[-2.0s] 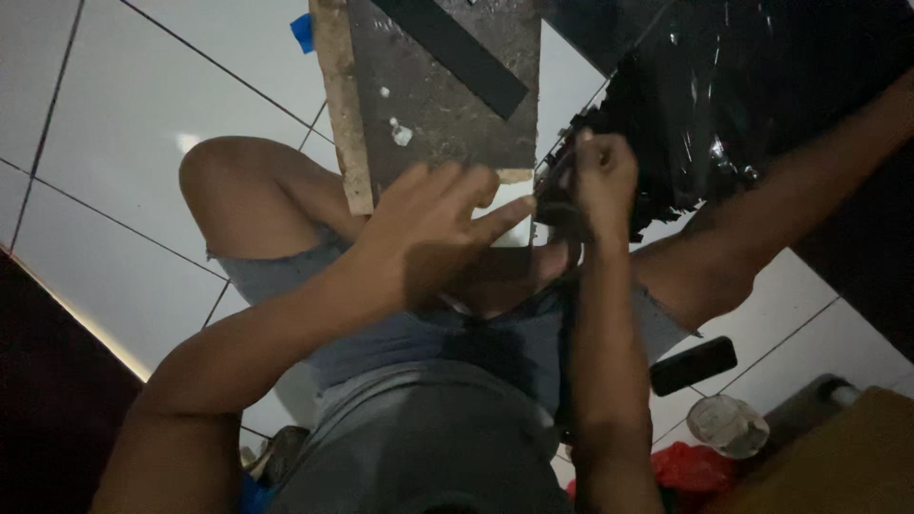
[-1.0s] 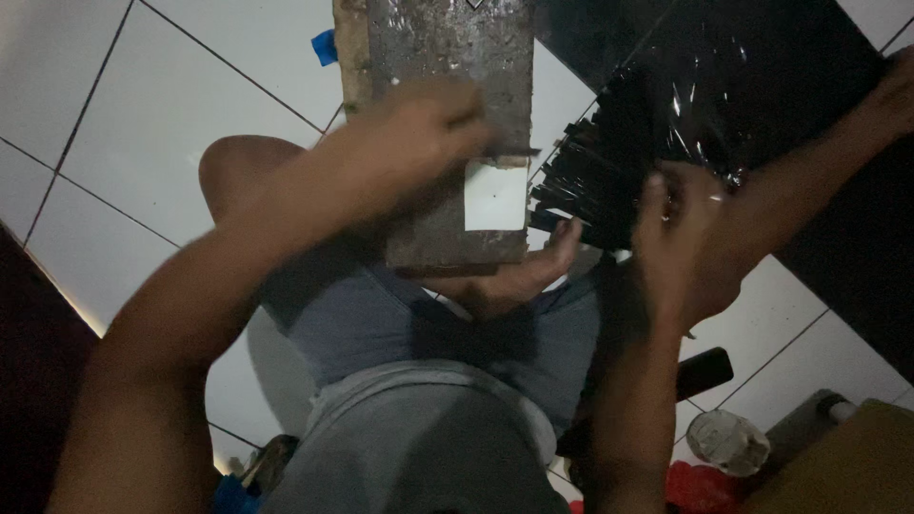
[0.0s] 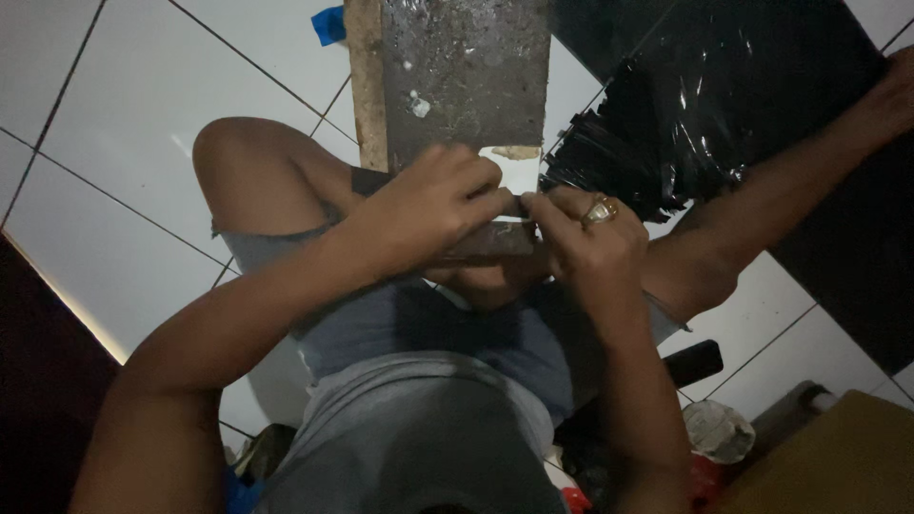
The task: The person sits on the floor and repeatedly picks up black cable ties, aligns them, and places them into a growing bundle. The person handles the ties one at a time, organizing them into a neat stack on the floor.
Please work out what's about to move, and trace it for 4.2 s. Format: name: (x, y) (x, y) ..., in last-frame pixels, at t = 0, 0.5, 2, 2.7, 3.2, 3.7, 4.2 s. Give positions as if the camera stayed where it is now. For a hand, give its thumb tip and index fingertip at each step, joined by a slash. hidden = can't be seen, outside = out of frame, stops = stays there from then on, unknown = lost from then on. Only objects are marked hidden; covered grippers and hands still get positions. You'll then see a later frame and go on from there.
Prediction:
black plastic strip: (443, 194) (451, 197) (542, 186) (498, 182) (459, 177) (426, 185) (422, 188)
left hand: (484, 231)/(504, 196) (495, 270)/(512, 198) (490, 211)/(519, 193) (506, 216)/(532, 185) (476, 211)/(507, 171) (469, 215)/(492, 187) (466, 218)/(492, 189)
right hand: (545, 213)/(529, 195) (554, 185)/(546, 185) (575, 143)/(572, 162) (752, 186)/(750, 190) (468, 267)/(505, 264) (514, 206)/(513, 183) (533, 230)/(513, 193)

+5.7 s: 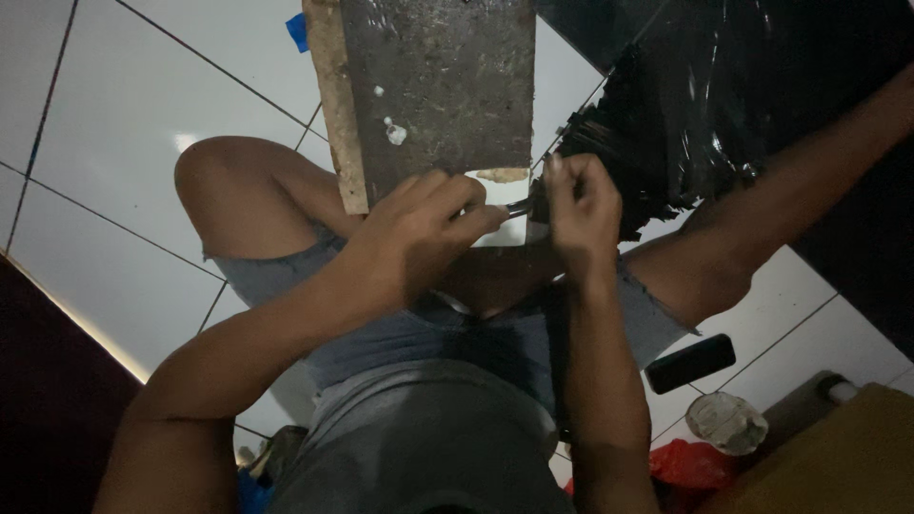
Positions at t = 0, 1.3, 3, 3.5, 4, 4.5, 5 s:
black plastic strip: (523, 207) (553, 176) hidden hidden hidden hidden hidden
black plastic strip: hidden hidden hidden hidden outside (436, 225) (426, 230)
left hand: (465, 230)/(498, 214) (483, 232)/(515, 205) unknown
right hand: (555, 163)/(550, 181) (579, 131)/(580, 150) (676, 231)/(684, 223) (667, 226)/(670, 217) (674, 228)/(678, 219) (583, 234)/(592, 211) (529, 235)/(525, 213)

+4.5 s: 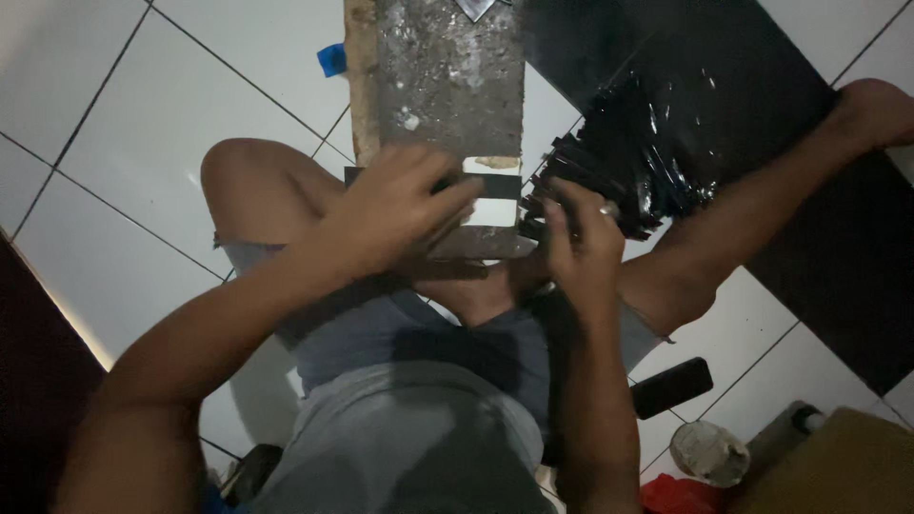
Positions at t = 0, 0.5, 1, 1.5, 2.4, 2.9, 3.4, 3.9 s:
black plastic strip: (434, 183) (423, 195) (418, 188) (432, 197) (505, 195) (520, 187) (573, 185) (484, 195)
left hand: (462, 212)/(475, 187) (480, 209)/(487, 185) (476, 250)/(479, 187) (476, 220)/(487, 186) (466, 207)/(484, 193) (469, 210)/(490, 188) (471, 203)/(507, 172) (480, 207)/(495, 179)
right hand: (554, 204)/(560, 185) (510, 202)/(507, 180) (529, 217)/(504, 189) (513, 176)/(511, 186) (538, 160)/(534, 174) (549, 163)/(545, 179) (637, 175)/(638, 179) (529, 249)/(534, 241)

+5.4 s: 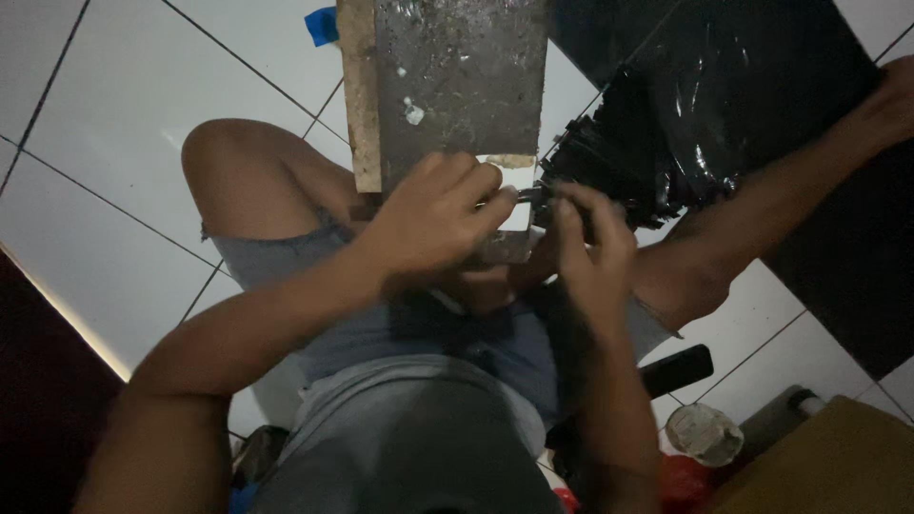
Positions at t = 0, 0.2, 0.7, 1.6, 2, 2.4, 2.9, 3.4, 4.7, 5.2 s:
worn wooden work board: (451, 86) (451, 86) (451, 86) (451, 86) (451, 86) (451, 86) (451, 86) (451, 86) (473, 83) (392, 98)
black plastic strip: (450, 204) (466, 203) (520, 204) (536, 204) (545, 198) (552, 184) (579, 184) (709, 234) hidden hidden
left hand: (498, 268)/(506, 197) (504, 239)/(517, 191) (476, 221)/(504, 206) (483, 226)/(513, 213) (487, 241)/(518, 215) (492, 234)/(522, 214) (499, 228)/(553, 206) (495, 243)/(541, 215) (492, 290)/(516, 216) (449, 244)/(496, 217)
right hand: (558, 205)/(555, 188) (548, 185)/(544, 193) (557, 177)/(549, 194) (572, 153)/(568, 170) (574, 142)/(572, 162) (576, 135)/(573, 153) (625, 142)/(618, 156) (718, 227)/(719, 222) (633, 216)/(719, 165) (721, 431)/(737, 421)

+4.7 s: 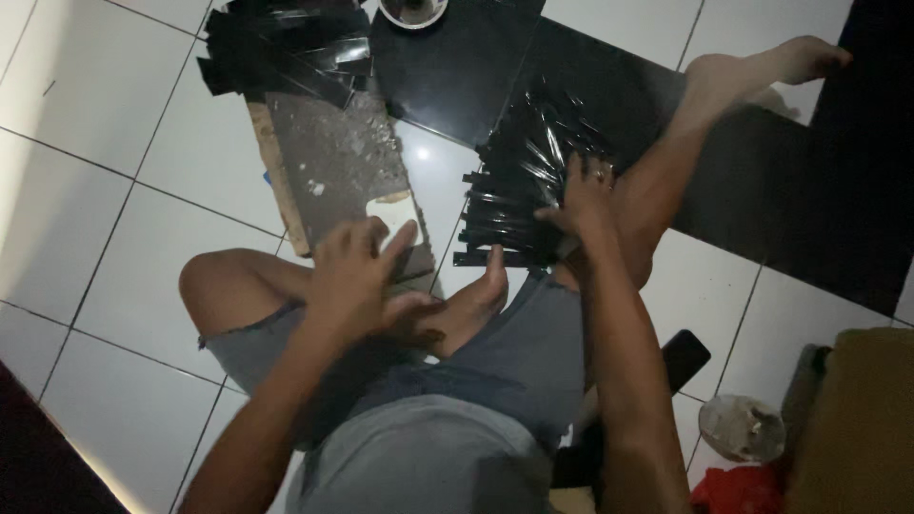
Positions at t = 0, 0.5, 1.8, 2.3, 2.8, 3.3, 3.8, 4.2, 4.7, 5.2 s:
worn wooden work board: (340, 157) (295, 177) (324, 163) (323, 166) (334, 172) (308, 194) stops
bundle of black plastic strips: (517, 207) (517, 207) (517, 207) (517, 207) (517, 207) (517, 207) (498, 205) (516, 264) (517, 266) (513, 252)
black plastic strip: hidden hidden hidden hidden hidden hidden hidden hidden (576, 243) (618, 250)
left hand: (419, 291)/(407, 227) (373, 267)/(388, 231) (382, 257)/(404, 223) (398, 275)/(398, 225) (394, 283)/(406, 235) (479, 308)/(483, 288) (521, 221)/(532, 227) (512, 283)/(531, 264) (529, 280)/(540, 252) (531, 270)/(541, 253)
right hand: (540, 215)/(579, 153) (660, 338)/(673, 327) (592, 165)/(601, 140) (550, 209)/(559, 139) (559, 196)/(560, 141) (548, 190)/(546, 146) (505, 263)/(527, 208) (549, 266)/(565, 249) (570, 253)/(574, 241) (630, 223)/(646, 212)

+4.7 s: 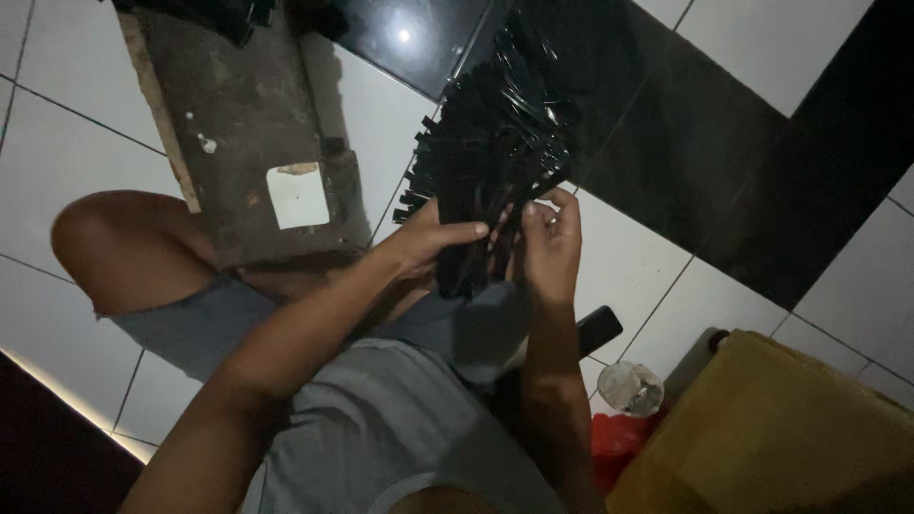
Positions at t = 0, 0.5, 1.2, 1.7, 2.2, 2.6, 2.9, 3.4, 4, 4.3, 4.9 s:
bundle of black plastic strips: (474, 211) (473, 196) (476, 208) (490, 210) (475, 192) (475, 191) (476, 192) (474, 186) (471, 182) (469, 188) (450, 194)
black plastic strip: (536, 197) (576, 204) (658, 185) (645, 181) (649, 169) stops
black plastic strip: hidden hidden hidden hidden hidden hidden hidden hidden hidden (503, 214) (534, 193)
left hand: (485, 229)/(499, 200) (488, 218)/(500, 200) (489, 231)/(508, 214) (500, 227)/(517, 211) (483, 204)/(505, 182) (491, 207)/(503, 191) (492, 195)/(514, 188) (495, 184)/(516, 176) (493, 196)/(490, 175) (491, 199)/(479, 175) (470, 196)/(465, 179)
right hand: (528, 205)/(534, 192) (592, 178)/(610, 167) (646, 191)/(661, 182) (625, 194)/(636, 200) (526, 199)/(529, 191) (516, 198)/(522, 183) (500, 208)/(516, 189) (487, 217)/(512, 193) (497, 220)/(517, 196) (484, 230)/(503, 206) (536, 187)/(525, 179)

